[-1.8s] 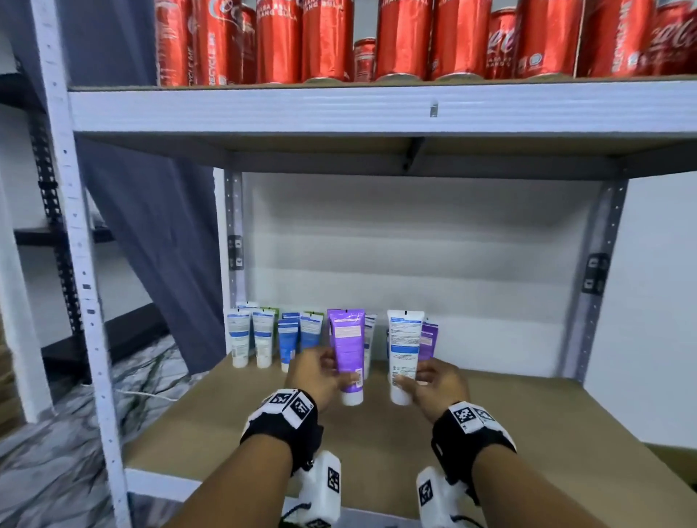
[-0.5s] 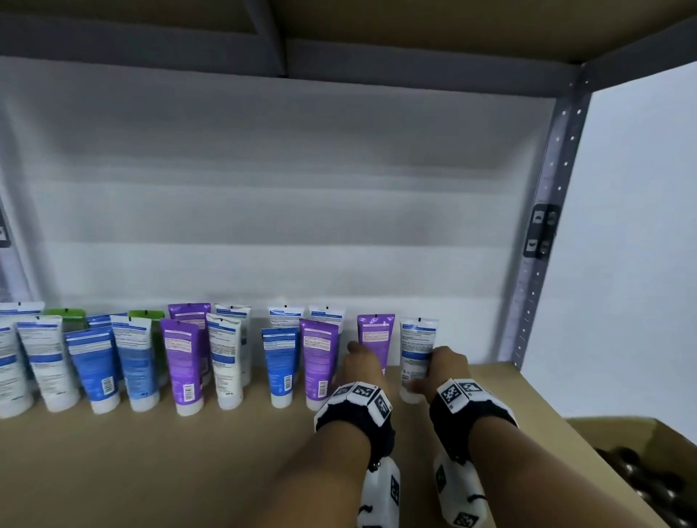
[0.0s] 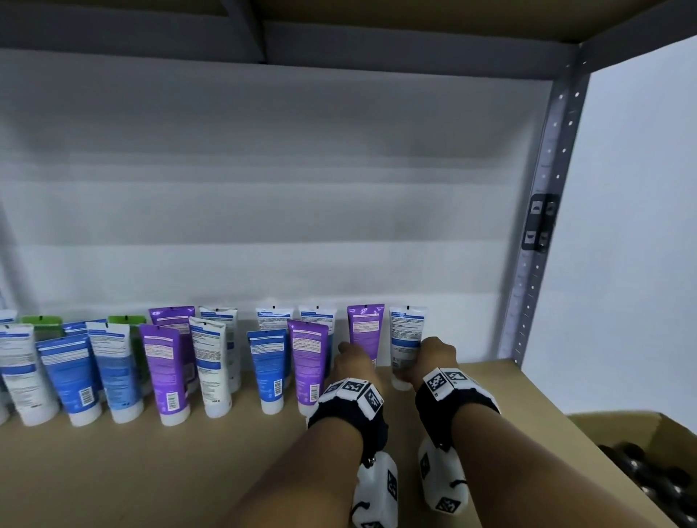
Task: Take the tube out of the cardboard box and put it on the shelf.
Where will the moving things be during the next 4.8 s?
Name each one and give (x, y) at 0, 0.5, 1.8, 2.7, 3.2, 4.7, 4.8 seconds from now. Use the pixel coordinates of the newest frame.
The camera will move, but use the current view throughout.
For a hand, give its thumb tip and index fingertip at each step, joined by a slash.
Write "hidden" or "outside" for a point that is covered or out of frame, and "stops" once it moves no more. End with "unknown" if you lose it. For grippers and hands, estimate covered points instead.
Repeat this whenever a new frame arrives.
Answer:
orange tube: hidden hidden hidden hidden hidden (136, 420) (203, 410)
left hand: (370, 366)/(351, 353) (322, 405)/(317, 404) unknown
right hand: (401, 379)/(414, 363) (360, 420)/(384, 395) outside unknown

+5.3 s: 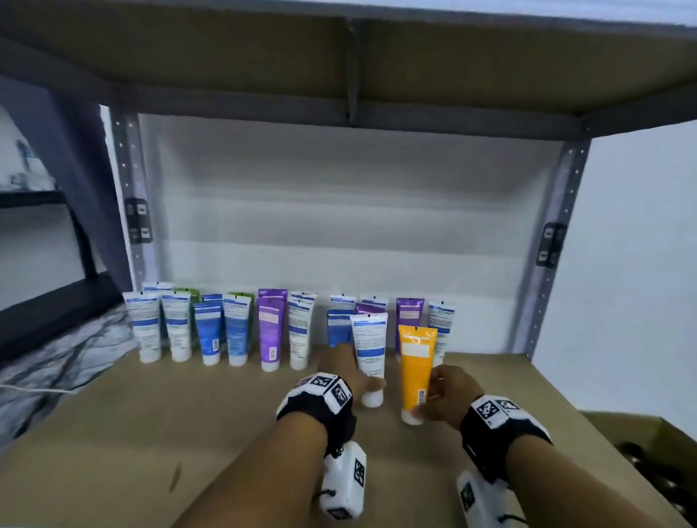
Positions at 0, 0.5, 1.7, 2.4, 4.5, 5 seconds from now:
white Safi tube: (370, 357) (407, 348) (407, 338) stops
orange tube: (416, 371) (443, 358) (436, 342) stops
left hand: (384, 384)/(370, 362) (412, 377)/(398, 360) (379, 382)/(362, 373) outside outside outside
right hand: (409, 420)/(420, 394) (436, 390)/(451, 366) (426, 372)/(429, 363) outside outside outside

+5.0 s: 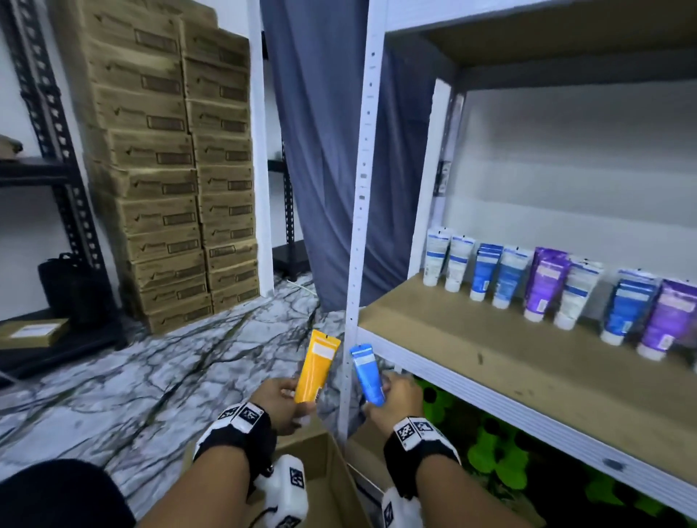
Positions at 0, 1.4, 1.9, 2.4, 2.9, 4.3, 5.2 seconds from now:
orange tube: (316, 368) (691, 332) outside outside outside hidden hidden
blue tube: (368, 375) outside outside outside outside hidden hidden
left hand: (309, 415)/(300, 408) (670, 387)/(663, 350) outside outside outside (372, 382)/(367, 379) outside
right hand: (367, 407)/(371, 388) outside outside outside outside (407, 385)/(420, 373) outside

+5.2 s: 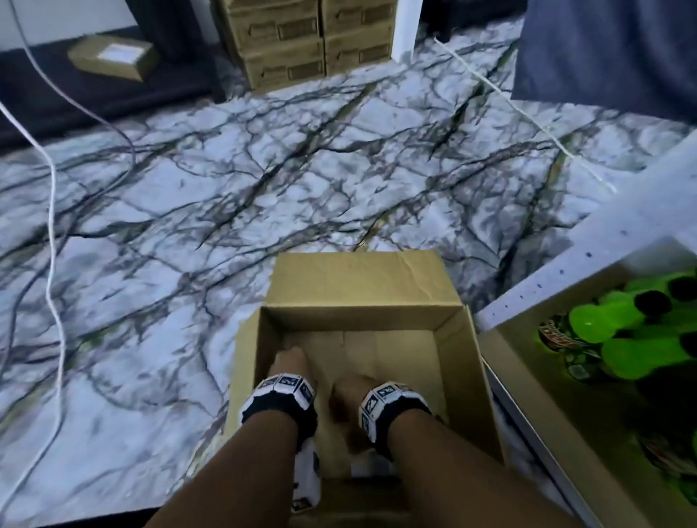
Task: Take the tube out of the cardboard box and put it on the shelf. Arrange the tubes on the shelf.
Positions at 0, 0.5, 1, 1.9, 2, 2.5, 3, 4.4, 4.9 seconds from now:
white Safi tube: hidden hidden hidden (446, 387) (468, 380) hidden hidden hidden hidden
white Safi tube: (370, 465) (376, 447) (381, 432) (576, 429) (612, 436) hidden hidden hidden hidden
left hand: (301, 378)/(296, 372) (312, 375)/(307, 364) (312, 381)/(307, 370) (424, 368)/(387, 355) (433, 367)/(406, 349) outside unknown

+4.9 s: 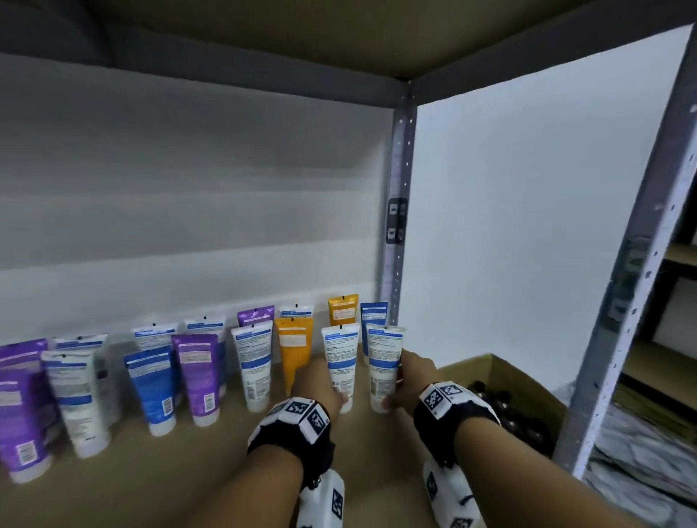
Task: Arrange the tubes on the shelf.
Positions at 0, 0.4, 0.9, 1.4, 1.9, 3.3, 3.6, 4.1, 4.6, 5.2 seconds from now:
white Safi tube: (254, 365) (254, 365) (254, 365) (254, 365) (254, 365) (254, 365) (254, 365) (254, 353) (257, 350) (261, 359)
white Safi tube: (341, 365) (347, 351) (348, 349) (352, 350) (357, 347) stops
white Safi tube: (383, 366) (381, 352) (380, 350) (385, 348) stops
left hand: (348, 389)/(338, 364) (352, 375)/(339, 353) (355, 376)/(342, 356) (359, 383)/(345, 352) (363, 380)/(343, 352) (364, 381)/(343, 364) (317, 391)/(297, 381) (266, 378)/(243, 367) (259, 364)/(241, 350) (274, 368)/(251, 351)
right hand: (384, 402)/(384, 362) (378, 387)/(383, 352) (377, 379)/(379, 350) (385, 377)/(388, 345) (380, 376)/(389, 346) (380, 377)/(402, 353) (357, 390)/(374, 370) (294, 376)/(319, 347) (294, 368)/(311, 343) (288, 374)/(304, 347)

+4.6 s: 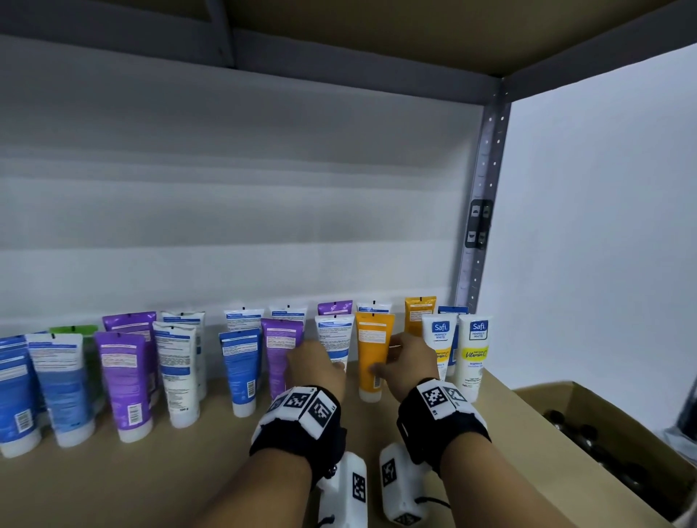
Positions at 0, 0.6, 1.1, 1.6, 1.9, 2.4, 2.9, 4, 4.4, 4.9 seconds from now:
white Safi tube: (335, 344) (339, 355) (343, 358) (342, 360) (342, 361) (344, 362) (344, 360) (339, 346) stops
orange tube: (372, 355) (372, 356) (373, 357) (374, 360) (374, 361) (378, 360) (386, 359) stops
purple tube: (280, 353) (280, 353) (280, 353) (280, 353) (280, 353) (280, 353) (280, 353) (279, 368) stops
left hand: (337, 358)/(319, 343) (352, 364)/(329, 344) (353, 365)/(327, 345) (360, 378)/(334, 359) (353, 383)/(335, 352) (358, 387)/(334, 358) (359, 379)/(330, 353) (241, 402)/(227, 384) (240, 386)/(230, 379) (255, 380)/(237, 373)
right hand: (372, 366)/(387, 343) (366, 371)/(380, 346) (368, 371)/(383, 342) (364, 380)/(380, 337) (372, 384)/(384, 334) (370, 383)/(385, 343) (374, 378)/(395, 353) (299, 389)/(322, 369) (265, 381)/(290, 356) (264, 377)/(290, 357)

